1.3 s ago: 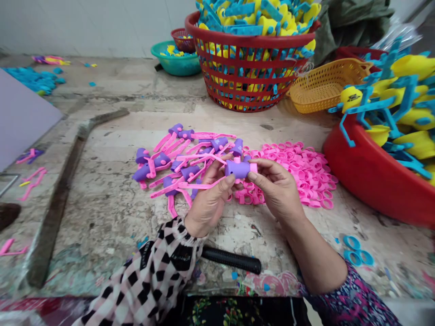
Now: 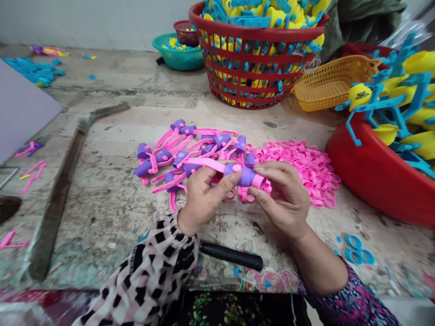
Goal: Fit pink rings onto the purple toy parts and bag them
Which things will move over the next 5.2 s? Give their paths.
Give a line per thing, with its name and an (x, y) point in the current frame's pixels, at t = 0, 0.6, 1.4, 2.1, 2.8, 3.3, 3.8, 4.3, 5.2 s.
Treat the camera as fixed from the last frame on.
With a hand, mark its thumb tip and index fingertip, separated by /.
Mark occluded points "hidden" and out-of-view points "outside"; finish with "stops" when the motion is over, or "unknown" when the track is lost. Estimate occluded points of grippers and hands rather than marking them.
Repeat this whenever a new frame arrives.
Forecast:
purple toy part with pink legs: (235, 173) (245, 179) (247, 179) (246, 174) (244, 172) (271, 149) (268, 171) (281, 171) (251, 190)
pink ring: (259, 182) (280, 169) (283, 171) (277, 163) (264, 165) (294, 151) (289, 162) (306, 158) (269, 181)
left hand: (237, 175)/(237, 165) (247, 186)/(250, 171) (245, 184)/(246, 183) (247, 188)/(244, 166) (243, 184)/(242, 162) (249, 194)/(256, 175) (242, 177)/(244, 170) (237, 170)/(259, 179) (243, 178)/(264, 181)
right hand: (251, 190)/(257, 171) (283, 175)/(281, 156) (292, 172)/(281, 161) (277, 165)/(278, 153) (260, 170)/(260, 157) (287, 153)/(294, 145) (284, 169)/(286, 154) (301, 162)/(303, 150) (266, 190)/(266, 177)

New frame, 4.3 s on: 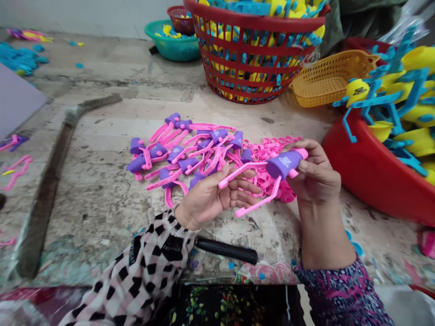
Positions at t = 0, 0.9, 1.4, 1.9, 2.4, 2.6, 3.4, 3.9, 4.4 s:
purple toy part with pink legs: (277, 167) (246, 186) (247, 179) (240, 182) (238, 174) (239, 173) (238, 172) (232, 172) (230, 173)
pink ring: (302, 154) (265, 177) (267, 173) (260, 180) (259, 171) (261, 169) (256, 167) (252, 170) (250, 172)
left hand: (233, 166)/(255, 175) (239, 174)/(260, 177) (245, 176)/(246, 201) (242, 174)/(246, 194) (239, 170)/(243, 186) (237, 171)/(245, 185) (239, 170)/(238, 186) (238, 169)/(239, 186) (238, 169)/(236, 185)
right hand: (297, 158)/(300, 146) (261, 186)/(261, 173) (263, 182)/(262, 168) (252, 191)/(255, 172) (257, 180)/(258, 161) (262, 177)/(261, 161) (257, 175)/(256, 158) (250, 177)/(252, 162) (246, 178)/(246, 166)

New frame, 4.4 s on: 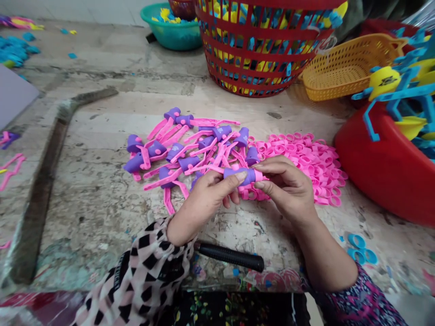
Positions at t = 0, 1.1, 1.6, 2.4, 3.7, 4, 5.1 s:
purple toy part with pink legs: (236, 177) (234, 173) (244, 178) (245, 180) (249, 201) stops
pink ring: (259, 176) (255, 172) (266, 180) (266, 179) (270, 212) (271, 213) (268, 209)
right hand: (254, 182)/(255, 170) (250, 177)/(251, 164) (256, 189)/(264, 167) (258, 188)/(262, 172) (287, 166)/(246, 171) (287, 165)/(246, 171) (269, 162)/(244, 167)

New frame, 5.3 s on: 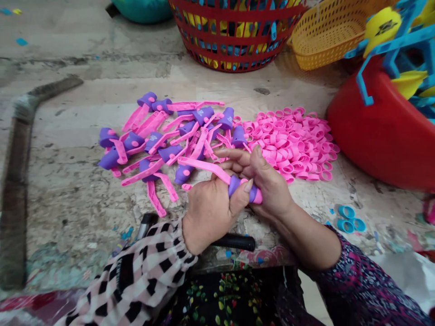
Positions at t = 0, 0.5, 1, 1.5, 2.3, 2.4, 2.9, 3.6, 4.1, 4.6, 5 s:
purple toy part with pink legs: (236, 186) (237, 188) (238, 188) (238, 187) (239, 184) (238, 181) (234, 182) (237, 187) (236, 185) (242, 177) (241, 181)
pink ring: (258, 196) (259, 201) (257, 200) (258, 198) (256, 189) (253, 184) (257, 185) (261, 192) (260, 191) (253, 179) (257, 184)
left hand: (251, 183)/(239, 172) (251, 183)/(240, 181) (250, 181)/(239, 182) (250, 179)/(249, 171) (238, 172)/(237, 197) (236, 168)/(236, 198) (244, 180)/(240, 176) (249, 187)/(241, 179) (246, 184)/(242, 180) unknown
right hand: (258, 139)/(218, 154) (278, 142)/(217, 150) (265, 144)/(229, 139) (264, 137)/(222, 145) (285, 134)/(236, 147) (283, 134)/(234, 148) (278, 136)/(234, 153) (273, 143)/(240, 155) (268, 140)/(232, 156) (242, 191)/(225, 149) (233, 196)/(222, 162)

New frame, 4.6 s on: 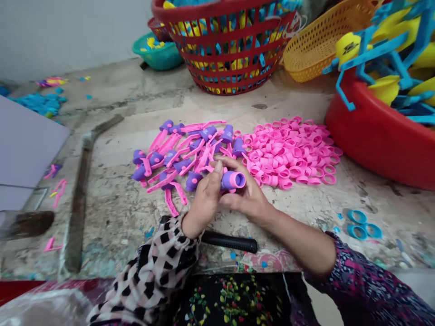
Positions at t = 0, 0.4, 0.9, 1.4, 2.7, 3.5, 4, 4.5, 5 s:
purple toy part with pink legs: (228, 179) (229, 183) (43, 275) hidden hidden hidden hidden hidden hidden
pink ring: (237, 180) (242, 185) (72, 247) hidden hidden hidden hidden hidden hidden
purple toy part with pink legs: hidden hidden hidden hidden (192, 183) (223, 175) (218, 190) (219, 193) (222, 191)
small hammer with black handle: (216, 238) (216, 238) (216, 238) (216, 238) (216, 238) (216, 238) (209, 225) stops
right hand: (225, 189)/(217, 159) (219, 192)/(212, 168) (217, 196)/(202, 190) (212, 206)/(202, 205) (216, 180)/(211, 166) (227, 172)/(224, 159) (224, 182)/(214, 170) (226, 194)/(212, 165) (229, 199)/(217, 162)

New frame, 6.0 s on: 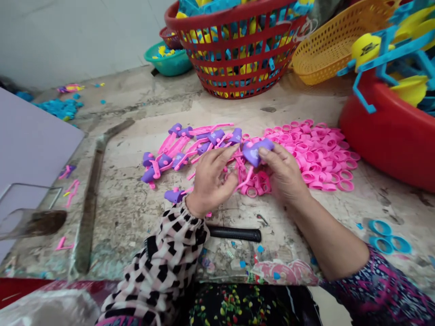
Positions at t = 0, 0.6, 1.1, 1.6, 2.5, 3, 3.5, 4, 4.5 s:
purple toy part with pink legs: (253, 152) (228, 177) (220, 168) (213, 160) (214, 162) (215, 163) stops
left hand: (236, 169)/(242, 146) (230, 176)/(242, 154) unknown
right hand: (259, 149)/(258, 153) (232, 192)/(230, 167) (269, 153)/(262, 140) (262, 157)/(259, 152) (265, 167)/(253, 167) (253, 176)/(241, 174) (250, 174)/(236, 166) (252, 169)/(254, 162) (251, 176)/(249, 170)

